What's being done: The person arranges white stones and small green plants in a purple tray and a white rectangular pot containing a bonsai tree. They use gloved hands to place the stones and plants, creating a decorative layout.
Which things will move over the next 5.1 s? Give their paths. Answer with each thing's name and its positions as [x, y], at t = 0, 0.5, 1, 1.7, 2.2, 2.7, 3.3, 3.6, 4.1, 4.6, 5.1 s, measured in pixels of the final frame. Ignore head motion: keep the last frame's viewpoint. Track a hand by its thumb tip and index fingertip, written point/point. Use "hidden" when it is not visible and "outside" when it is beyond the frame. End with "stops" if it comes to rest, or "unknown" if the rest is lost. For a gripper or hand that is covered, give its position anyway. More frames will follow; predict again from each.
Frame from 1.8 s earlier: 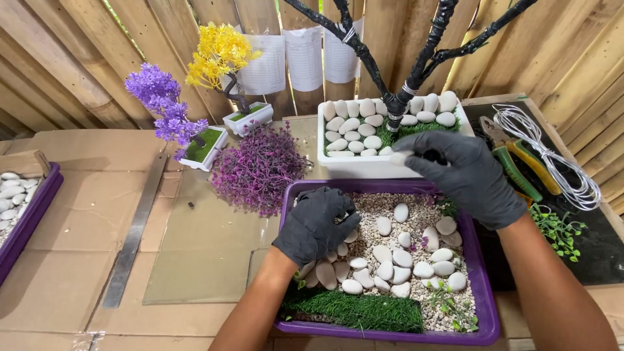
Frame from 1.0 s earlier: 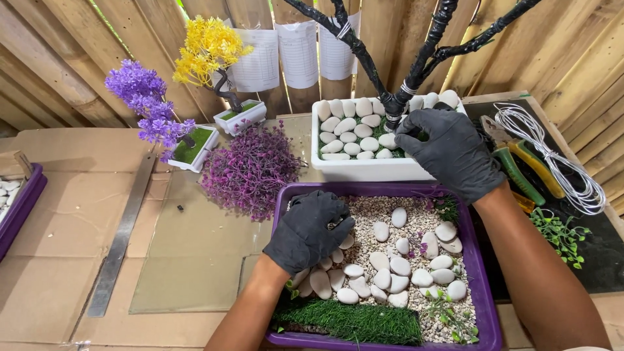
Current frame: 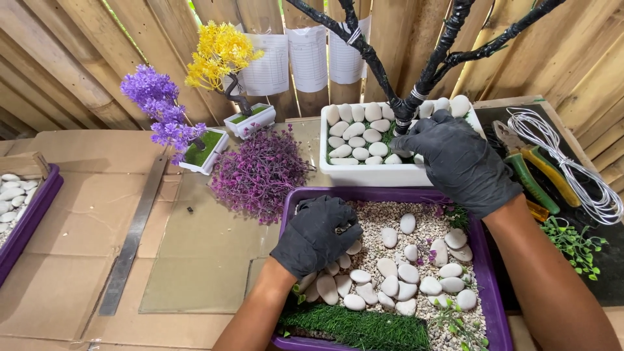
left hand: [363, 233]/[354, 229] [356, 227]/[345, 238] [360, 218]/[357, 211] [394, 172]/[400, 168] [334, 218]/[333, 219] [303, 260]/[302, 225] [304, 249]/[303, 227] [293, 235]/[294, 224] [309, 249]/[306, 237] [312, 249]/[311, 242] [303, 237]/[306, 228]
right hand: [415, 147]/[400, 149] [425, 156]/[394, 144] [410, 147]/[399, 141] [406, 154]/[402, 156] [380, 174]/[380, 166] [351, 256]/[342, 236] [350, 244]/[338, 234] [357, 239]/[352, 245] [367, 218]/[355, 211] [386, 209]/[396, 217] [409, 205]/[406, 218]

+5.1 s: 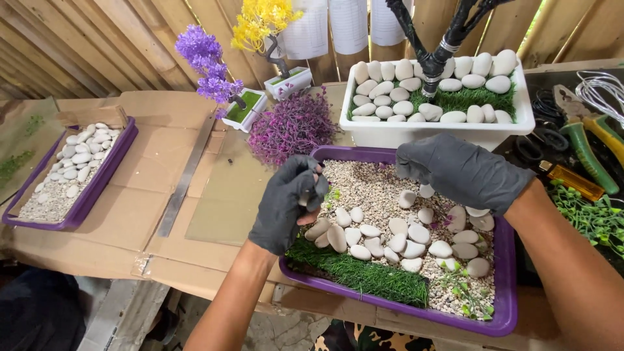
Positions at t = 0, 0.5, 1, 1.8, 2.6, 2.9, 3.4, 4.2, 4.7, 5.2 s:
handful of white stones: [306, 197] [318, 232] [327, 238] [342, 250] [357, 255] [361, 252] [334, 213] hidden hidden hidden
left hand: [315, 181]/[317, 172] [329, 234]/[330, 222] [344, 234]/[347, 230] [359, 254]/[359, 244] [347, 253]/[351, 265] [357, 250]/[350, 258] [335, 200]/[351, 195] [376, 212]/[367, 220] [380, 243]/[375, 249] [386, 239]/[405, 219]
right hand: [429, 164]/[423, 176] [371, 224]/[361, 208] [381, 232]/[376, 221] [388, 226]/[376, 199] [417, 222]/[402, 219] [416, 239]/[416, 234] [425, 227]/[420, 212] [458, 248]/[461, 256] [466, 245]/[472, 244] [471, 234]/[482, 241]

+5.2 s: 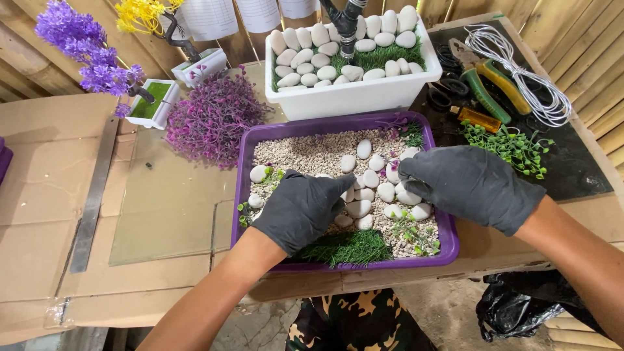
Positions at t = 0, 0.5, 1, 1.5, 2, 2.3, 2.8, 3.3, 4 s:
oval white stone: [347, 163] [347, 163] [347, 163] [347, 163] [347, 163] [347, 163] [335, 156] [341, 151] [340, 150]
left hand: [338, 205]/[351, 182] [350, 208]/[345, 190] [340, 181]/[343, 181] [359, 174]/[367, 200] [320, 163]/[318, 158] [334, 163]/[332, 159] [313, 170]/[322, 162] [301, 172]/[317, 156] [303, 178]/[320, 150]
right hand: [411, 181]/[420, 185] [410, 196]/[422, 189] [417, 183]/[433, 172] [391, 183]/[386, 170] [387, 180]/[384, 168] [368, 172]/[357, 162] [362, 166]/[336, 151] [373, 161]/[345, 147] [368, 154]/[347, 145]

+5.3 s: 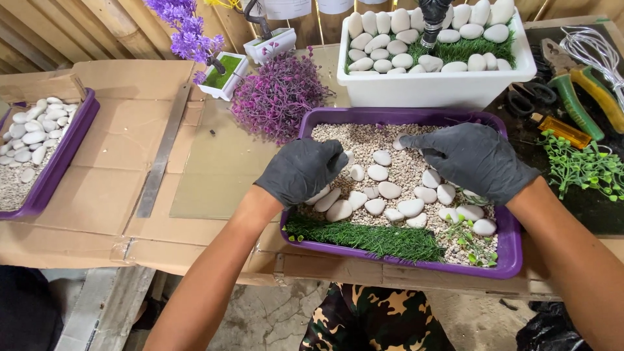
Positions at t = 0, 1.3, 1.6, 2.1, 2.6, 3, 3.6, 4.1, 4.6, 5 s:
handful of white stones: hidden [335, 143] [322, 145] hidden hidden hidden hidden hidden hidden hidden
flat white stone: hidden [420, 132] [414, 141] [411, 157] [409, 169] [409, 183] [413, 175] [422, 166] [434, 155] [446, 144]
small white stone: [394, 214] [394, 214] [394, 214] [394, 214] [394, 214] [394, 214] [394, 214] [390, 215] [387, 212] [417, 146]
rounded white stone: [314, 155] [314, 155] [314, 155] [314, 155] [314, 155] [314, 155] [314, 155] [314, 155] [314, 154] [330, 167]
left hand: [345, 155]/[331, 162] [346, 139]/[347, 143] [328, 139]/[325, 155] [333, 194]/[317, 204] [325, 184]/[322, 171] [332, 204]/[312, 209] [349, 217]/[343, 198] [335, 173]/[345, 159] [307, 151]/[305, 161] [328, 162]/[323, 161]
right hand: [427, 149]/[402, 141] [393, 137]/[400, 140] [390, 144]/[377, 129] [388, 158]/[370, 148] [387, 173]/[371, 163] [395, 189]/[380, 190] [395, 185]/[381, 162] [397, 224]/[408, 219] [398, 214]/[399, 211] [417, 150]/[407, 159]

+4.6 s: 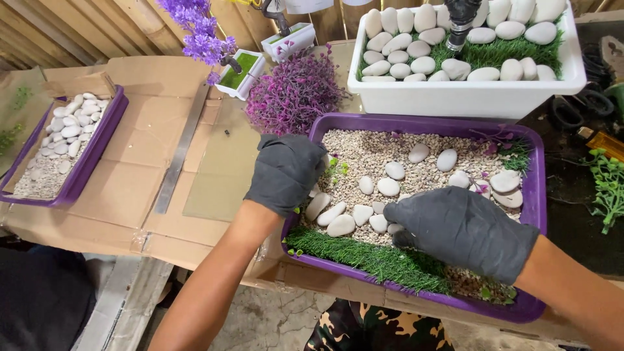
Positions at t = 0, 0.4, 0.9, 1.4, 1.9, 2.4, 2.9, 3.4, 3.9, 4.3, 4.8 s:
flat white stone: [448, 176] [460, 167] [470, 150] [479, 135] [501, 84] [526, 28] hidden hidden hidden hidden hidden
small white stone: [395, 228] [426, 167] hidden hidden hidden hidden hidden hidden hidden hidden hidden
rounded white stone: [323, 161] [334, 179] [362, 186] hidden hidden hidden hidden hidden hidden hidden hidden
left hand: [316, 158]/[313, 168] [333, 174]/[328, 172] [361, 183]/[359, 190] [450, 217]/[451, 194] [458, 204]/[450, 190] [500, 40]/[501, 32] [391, 10]/[404, 10] [387, 46]/[404, 27] [388, 45]/[401, 23] [389, 50]/[403, 30] [433, 87]/[423, 33]
right hand: [407, 232]/[408, 228] [424, 173]/[416, 178] [448, 138]/[439, 146] [431, 126]/[437, 127] [433, 133]/[439, 126] [495, 18]/[507, 11] [495, 25]/[509, 27] [533, 39]/[528, 38] [475, 63]/[481, 53] [484, 3]/[489, 5] [464, 17]/[474, 13]

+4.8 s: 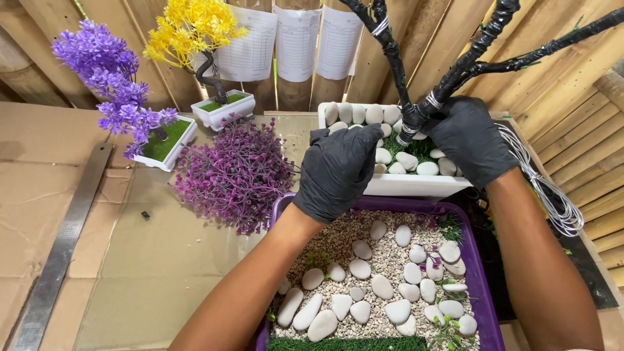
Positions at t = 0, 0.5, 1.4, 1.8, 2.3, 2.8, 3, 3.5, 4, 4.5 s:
handful of white stones: hidden hidden hidden hidden hidden hidden hidden [380, 137] [369, 141] [367, 138]
left hand: [384, 170]/[378, 127] [369, 154]/[378, 131] [367, 146]/[379, 130] [366, 147]/[378, 134] [378, 154]/[380, 130] [384, 149]/[398, 124] [383, 150]/[395, 127] [382, 134]/[387, 123] [379, 134]/[382, 125] [379, 124]/[380, 117]
right hand: [408, 118]/[412, 116] [409, 124]/[408, 117] [413, 131]/[410, 116] [406, 135]/[408, 123] [431, 152]/[420, 141] [438, 149]/[442, 144] [432, 147]/[439, 147] [434, 124]/[435, 128] [418, 134]/[427, 123] [415, 147]/[422, 132]

